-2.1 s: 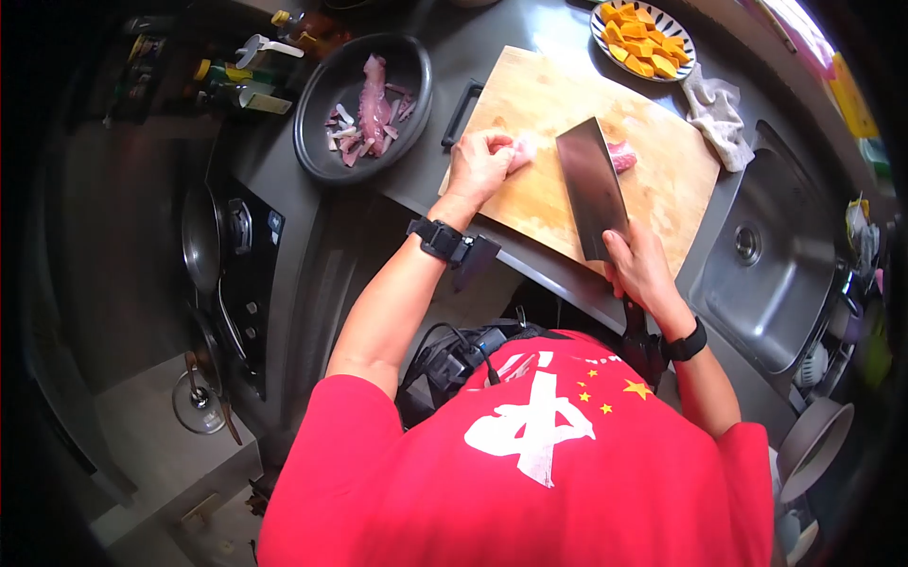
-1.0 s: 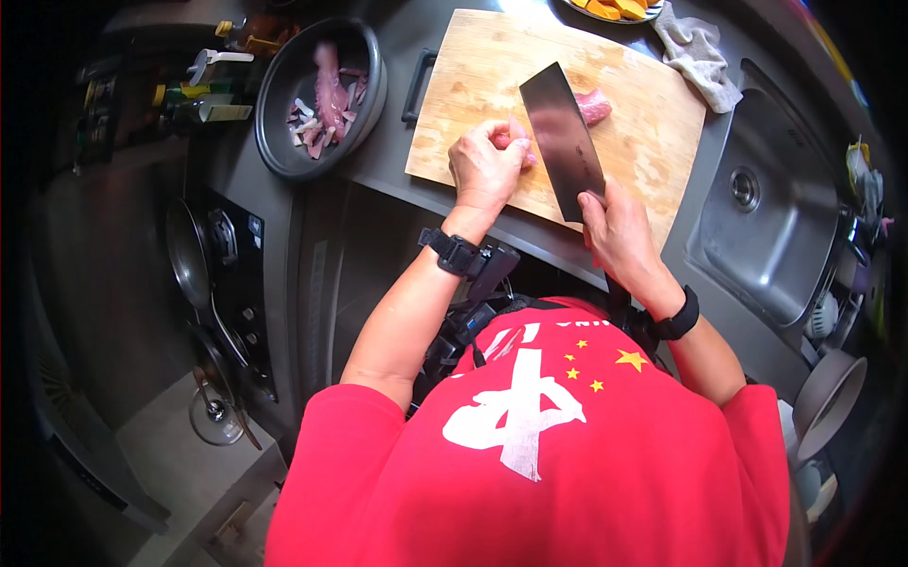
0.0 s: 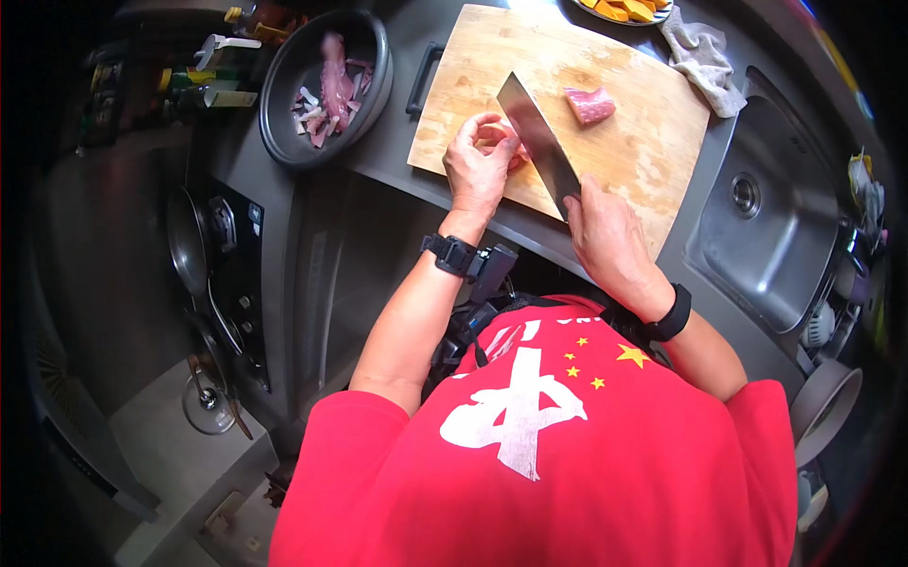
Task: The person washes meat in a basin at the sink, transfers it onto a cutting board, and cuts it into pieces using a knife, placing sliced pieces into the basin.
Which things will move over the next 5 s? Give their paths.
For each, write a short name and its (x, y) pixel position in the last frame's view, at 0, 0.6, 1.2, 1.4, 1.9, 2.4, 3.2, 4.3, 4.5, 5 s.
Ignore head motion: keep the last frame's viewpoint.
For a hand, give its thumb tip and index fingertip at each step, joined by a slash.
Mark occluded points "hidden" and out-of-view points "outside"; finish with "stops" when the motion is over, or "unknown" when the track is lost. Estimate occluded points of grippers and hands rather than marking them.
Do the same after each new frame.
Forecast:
steel cleaver: (542, 146) (540, 141) (531, 126) (526, 122) (536, 131) (521, 123) (541, 140) (510, 135) (509, 118) (519, 154)
left hand: (515, 133)/(502, 118) (516, 134)/(507, 122) (518, 131)/(509, 127) (516, 133)/(510, 127) (516, 130)/(509, 127) (509, 133)/(507, 130) (492, 159)/(483, 141) (500, 157)/(501, 147) (505, 158)/(503, 148) (509, 155)/(505, 143)
right hand: (571, 198)/(584, 197) (574, 191)/(587, 191) (573, 182)/(581, 179) (569, 173)/(577, 172) (573, 182)/(584, 182) (569, 179)/(569, 172) (578, 193)/(589, 191) (555, 196)/(558, 197) (554, 173)/(558, 169) (570, 212)/(571, 209)

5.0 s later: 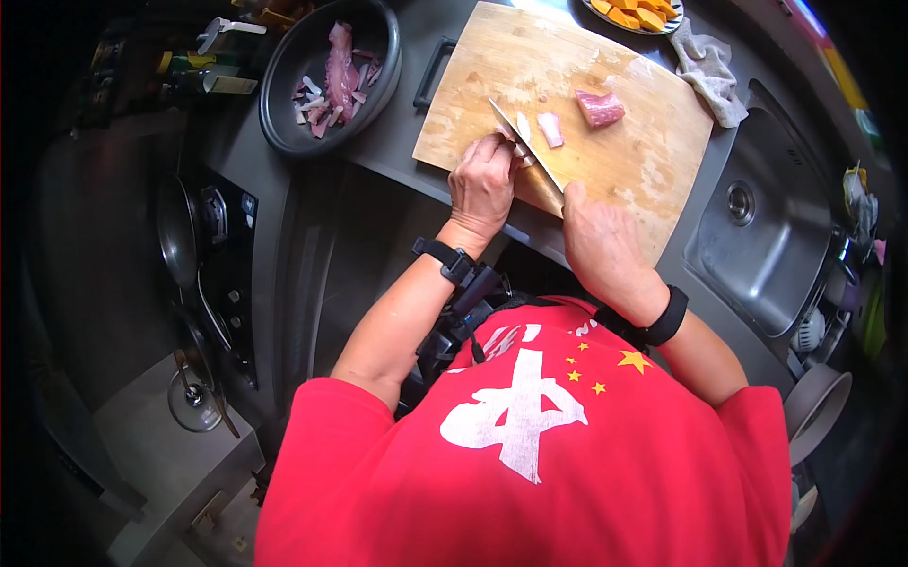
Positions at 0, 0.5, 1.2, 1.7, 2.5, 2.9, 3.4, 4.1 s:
steel cleaver: (531, 152) (511, 117) (504, 114) (527, 130) (522, 137) (522, 134) (535, 113) (583, 131)
small pale pink piece of pork: (519, 146) (509, 136) (517, 138) (517, 139) (525, 136) (528, 138) (522, 145) (531, 131)
left hand: (518, 153)/(514, 141) (496, 139)/(498, 123) (506, 153)/(507, 147) (506, 149)/(511, 139) (508, 147)/(511, 138) (506, 148)/(509, 132) (512, 153)/(512, 147) (527, 154)/(498, 116)
right hand: (578, 211)/(579, 208) (556, 170)/(555, 138) (548, 169)/(551, 164) (572, 184)/(572, 175) (575, 195)/(573, 187) (572, 195)/(572, 188) (571, 169)/(578, 163) (612, 174)/(613, 170)

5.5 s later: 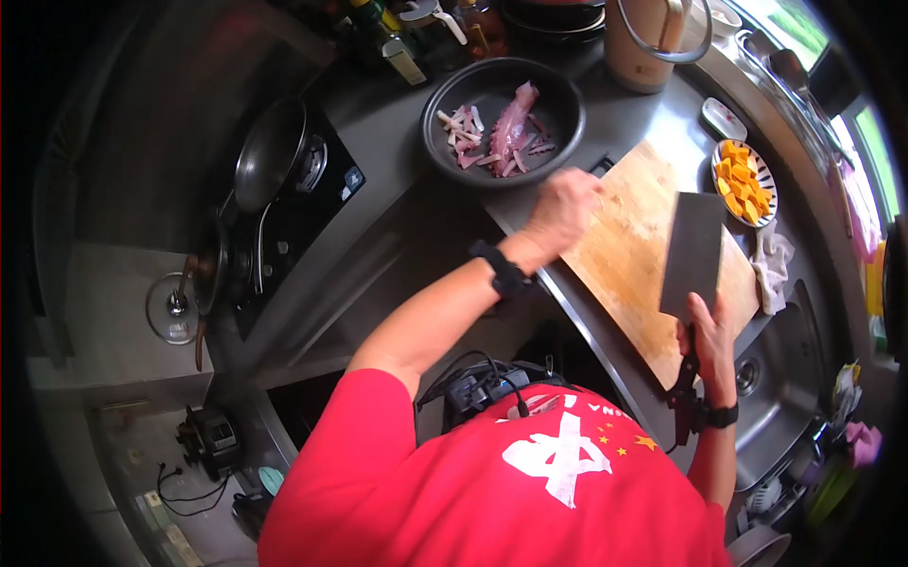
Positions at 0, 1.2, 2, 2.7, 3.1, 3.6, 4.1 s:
steel cleaver: (692, 258) (686, 304) (692, 311) (690, 301) (688, 299) (684, 282) (684, 271)
left hand: (597, 199)/(598, 187) (664, 283)/(661, 276) (679, 281)/(673, 269) (671, 276)/(670, 269) (671, 275)/(671, 270) stops
right hand: (695, 288)/(686, 291) (677, 343)/(679, 352) (682, 357)/(690, 357) (680, 349)/(687, 352) (682, 346)/(688, 350) (680, 345)/(687, 342) (686, 336)/(690, 330)

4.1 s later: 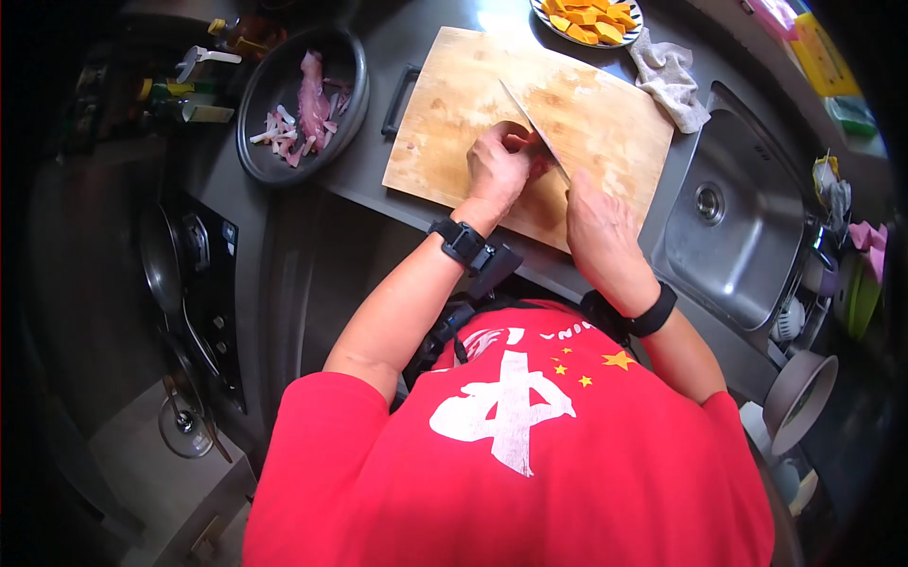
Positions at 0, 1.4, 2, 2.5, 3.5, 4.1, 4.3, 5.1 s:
steel cleaver: (538, 133) (528, 141) (532, 102) (566, 141) (553, 162) (526, 181) (517, 158) (532, 155)
pink pork chunk with fat layer: (533, 153) (534, 152) (544, 157) (541, 151) (504, 156) stops
left hand: (538, 134)/(532, 138) (527, 144)/(529, 140) (528, 145)/(530, 141) (539, 151)/(522, 131) (492, 159)/(491, 145) (502, 162)/(508, 151) (500, 162)/(506, 148) (499, 164)/(495, 143)
right hand: (582, 201)/(582, 194) (578, 195)/(579, 195) (566, 144)/(578, 143) (598, 199)/(607, 194) (590, 222)/(594, 217) (558, 224)/(557, 221) (555, 218)/(554, 211) (573, 214)/(573, 204)

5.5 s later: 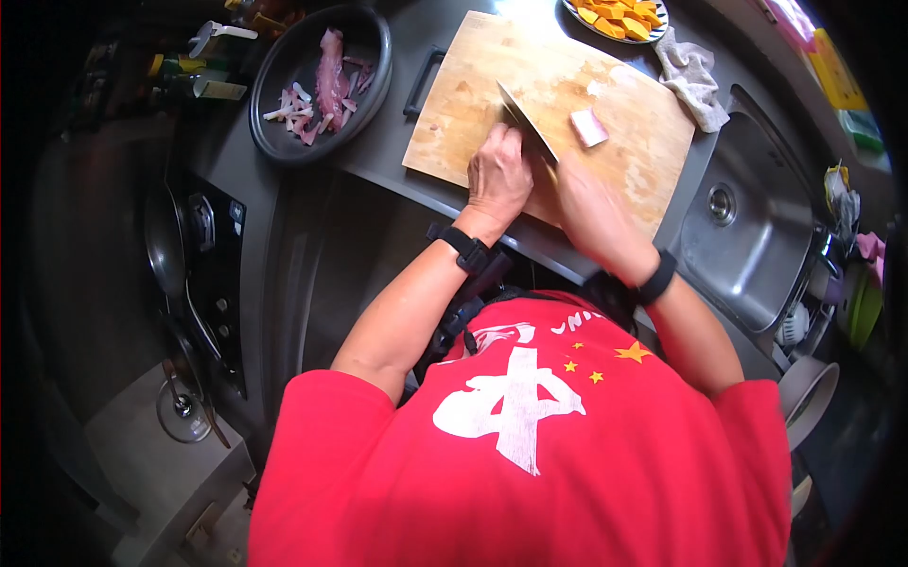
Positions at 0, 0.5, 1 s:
steel cleaver: (531, 126) (562, 138) (528, 139)
right hand: (568, 183)/(568, 176) (593, 194)/(598, 191) (568, 202)/(569, 197)

